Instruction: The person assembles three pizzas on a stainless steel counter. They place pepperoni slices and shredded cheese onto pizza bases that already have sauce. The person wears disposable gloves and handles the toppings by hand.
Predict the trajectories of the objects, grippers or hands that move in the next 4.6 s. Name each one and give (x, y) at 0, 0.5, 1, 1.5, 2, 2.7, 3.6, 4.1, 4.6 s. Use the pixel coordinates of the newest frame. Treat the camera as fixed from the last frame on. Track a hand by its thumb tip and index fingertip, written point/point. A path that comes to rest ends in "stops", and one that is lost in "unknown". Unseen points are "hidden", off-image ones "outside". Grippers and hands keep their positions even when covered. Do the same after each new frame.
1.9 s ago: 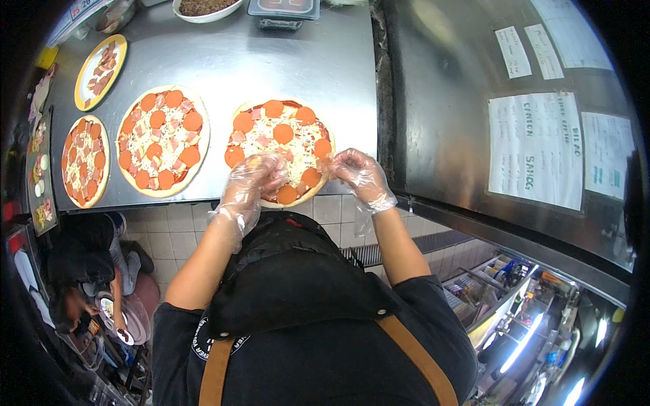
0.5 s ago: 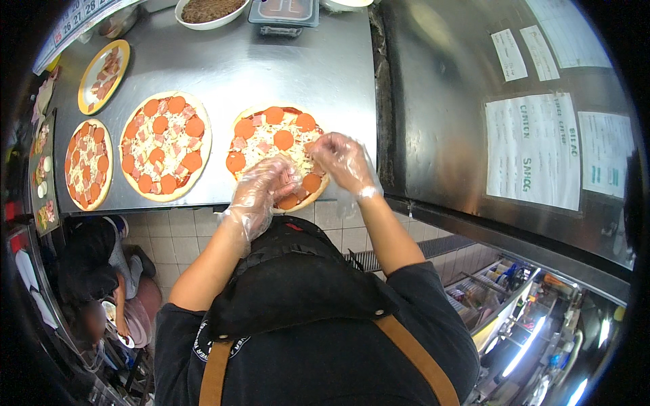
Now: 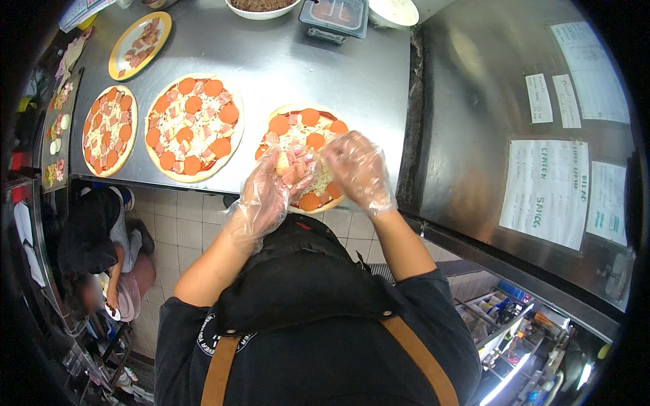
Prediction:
handful of ham pieces: (295, 165) (295, 159) (269, 158) (270, 157) (251, 160) (249, 167) (257, 165) (259, 154) (256, 152)
left hand: (272, 148)/(290, 144) (277, 151)/(298, 146) (248, 149)/(270, 146) (253, 147)/(276, 143) (224, 152)/(248, 150) (222, 157)/(249, 155) (246, 161)/(260, 154) (242, 153)/(266, 142) (235, 151)/(259, 143)
right hand: (327, 157)/(330, 151) (297, 184)/(298, 172) (327, 120)/(332, 119) (271, 175)/(272, 160) (323, 137)/(324, 136) (318, 127)/(325, 127) (262, 178)/(263, 170) (260, 171)/(256, 164) (253, 178)/(255, 174)

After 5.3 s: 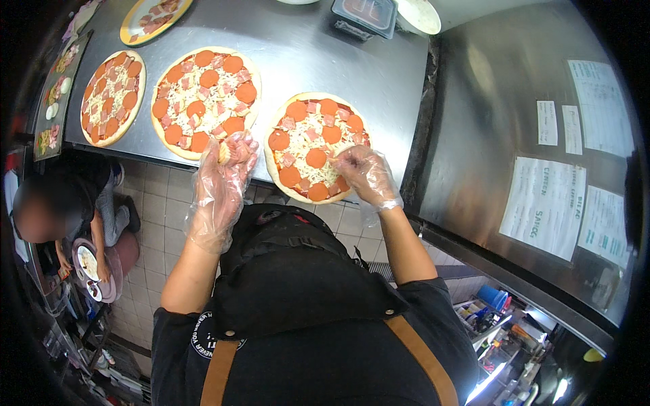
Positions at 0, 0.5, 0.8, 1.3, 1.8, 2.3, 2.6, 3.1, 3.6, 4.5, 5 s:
handful of ham pieces: (237, 150) (255, 154) (264, 155) (265, 141) (263, 135) (266, 132) (268, 133) (272, 134) (271, 137) (270, 137) (278, 146)
left hand: (212, 140)/(236, 136) (232, 144)/(256, 142) (247, 147)/(267, 143) (245, 141)/(270, 132) (245, 133)/(269, 128) (242, 131)/(270, 124) (245, 132)/(270, 124) (249, 132)/(275, 125) (243, 130)/(271, 126) (247, 123)/(270, 124) (256, 138)/(279, 134)
right hand: (337, 163)/(342, 163) (317, 172)/(323, 169) (283, 168)/(288, 163) (261, 158)/(255, 153) (262, 154)/(257, 149) (259, 156)/(253, 152) (259, 158)/(252, 153) (262, 159)/(258, 151) (293, 143)/(297, 140) (336, 174)/(342, 175) (307, 163)/(310, 157)

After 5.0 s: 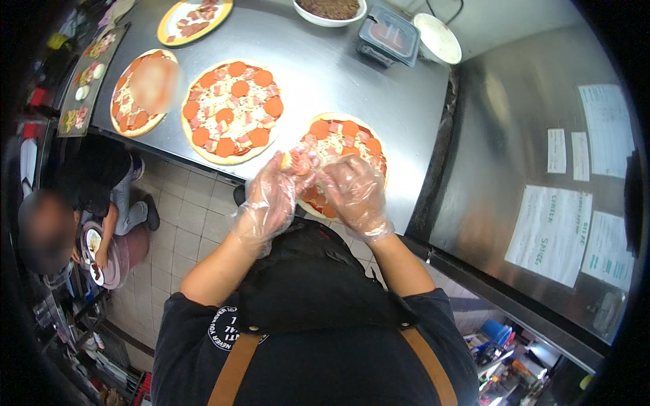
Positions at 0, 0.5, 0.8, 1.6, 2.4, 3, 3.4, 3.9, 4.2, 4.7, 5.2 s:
handful of ham pieces: (298, 161) (297, 156) (297, 155) (288, 164) (221, 126) (164, 13) (166, 36) (192, 32) (193, 24) hidden hidden
left hand: (278, 152)/(300, 151) (283, 152)/(304, 148) (285, 149)/(307, 146) (268, 146)/(291, 150) (195, 117)/(217, 114) (159, 2)/(173, 4) (176, 41)/(174, 39) (190, 36)/(187, 33) (193, 30)/(190, 20) (191, 19)/(206, 17) (198, 49)/(211, 56)
right hand: (324, 180)/(327, 174) (289, 171)/(289, 165) (289, 173)/(287, 166) (362, 173)/(365, 173) (329, 158)/(332, 160) (198, 112)/(210, 119) (222, 66)/(228, 75) (196, 32)/(202, 27) (202, 21)/(208, 21) (208, 11)/(198, 18) (274, 126)/(268, 126)

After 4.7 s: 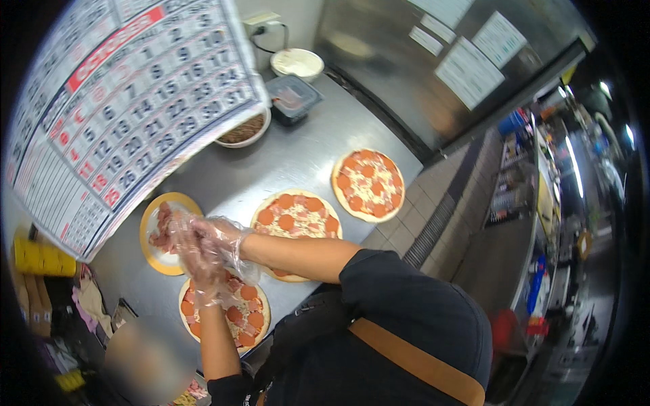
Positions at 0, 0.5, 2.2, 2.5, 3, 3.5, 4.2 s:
yellowish onion half: (157, 354) (157, 354) (157, 354) (157, 354) (157, 354) (158, 374) (160, 399)
left hand: (184, 233)/(185, 222) (225, 240)/(230, 235) (303, 302)/(301, 292) (284, 372)/(279, 362) (265, 390)/(262, 383) (264, 398)/(262, 391) outside/(274, 397)
right hand: (192, 214)/(184, 228) (331, 209)/(324, 215) (357, 246)/(357, 249) (310, 295)/(311, 291) (170, 350)/(154, 334) (159, 333)/(145, 318) (160, 387)/(145, 384)

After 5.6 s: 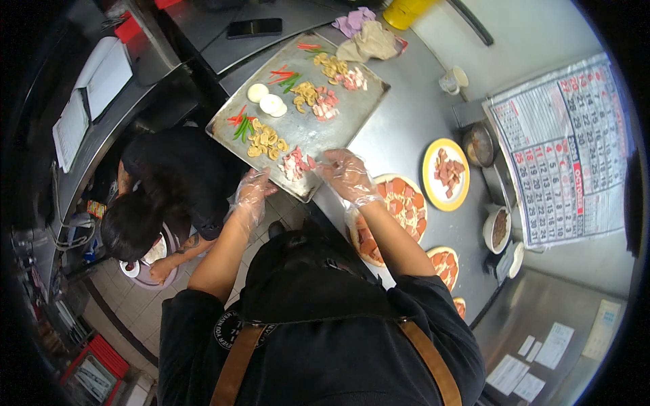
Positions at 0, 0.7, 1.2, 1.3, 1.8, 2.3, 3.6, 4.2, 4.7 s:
pile of chopped bacon: (297, 163) (320, 175) (318, 189) (313, 195) (350, 200) (392, 206) (397, 208) (405, 212) (399, 217)
left hand: (269, 168)/(269, 169) (291, 189)/(289, 192) (288, 193)/(301, 200) (286, 194)/(304, 199) (282, 209)/(300, 211) (390, 188)/(397, 194) (399, 194)/(401, 194) (397, 209)/(399, 204) (403, 212)/(402, 206)
right hand: (318, 169)/(323, 157) (307, 178)/(311, 164) (306, 182)/(310, 173) (301, 188)/(304, 177) (287, 237)/(280, 220) (394, 208)/(397, 202) (407, 215)/(405, 211) (410, 223)/(408, 218) (400, 218)/(400, 215)

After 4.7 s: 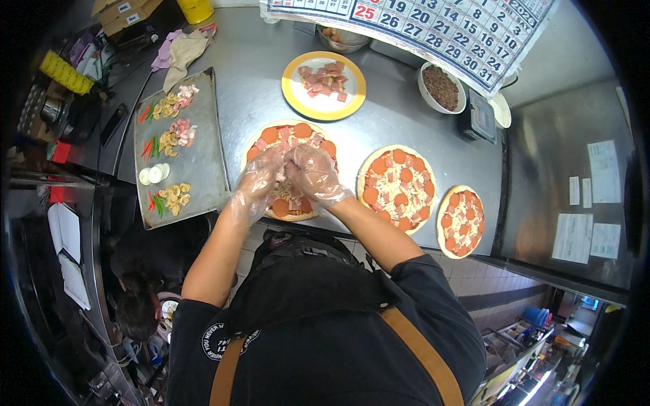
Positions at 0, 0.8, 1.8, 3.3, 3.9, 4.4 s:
pile of chopped bacon: (285, 164) (277, 159) (268, 171) (298, 161) (298, 157) (299, 164)
left hand: (285, 157)/(290, 151) (276, 161)/(279, 155) (261, 167)/(265, 154) (272, 169)/(275, 166) (286, 158)/(286, 153) (267, 149)/(264, 147)
right hand: (288, 165)/(288, 161) (297, 173)/(300, 175) (277, 189)/(286, 186) (316, 151)/(319, 142) (295, 166)/(309, 170) (309, 171)/(317, 175)

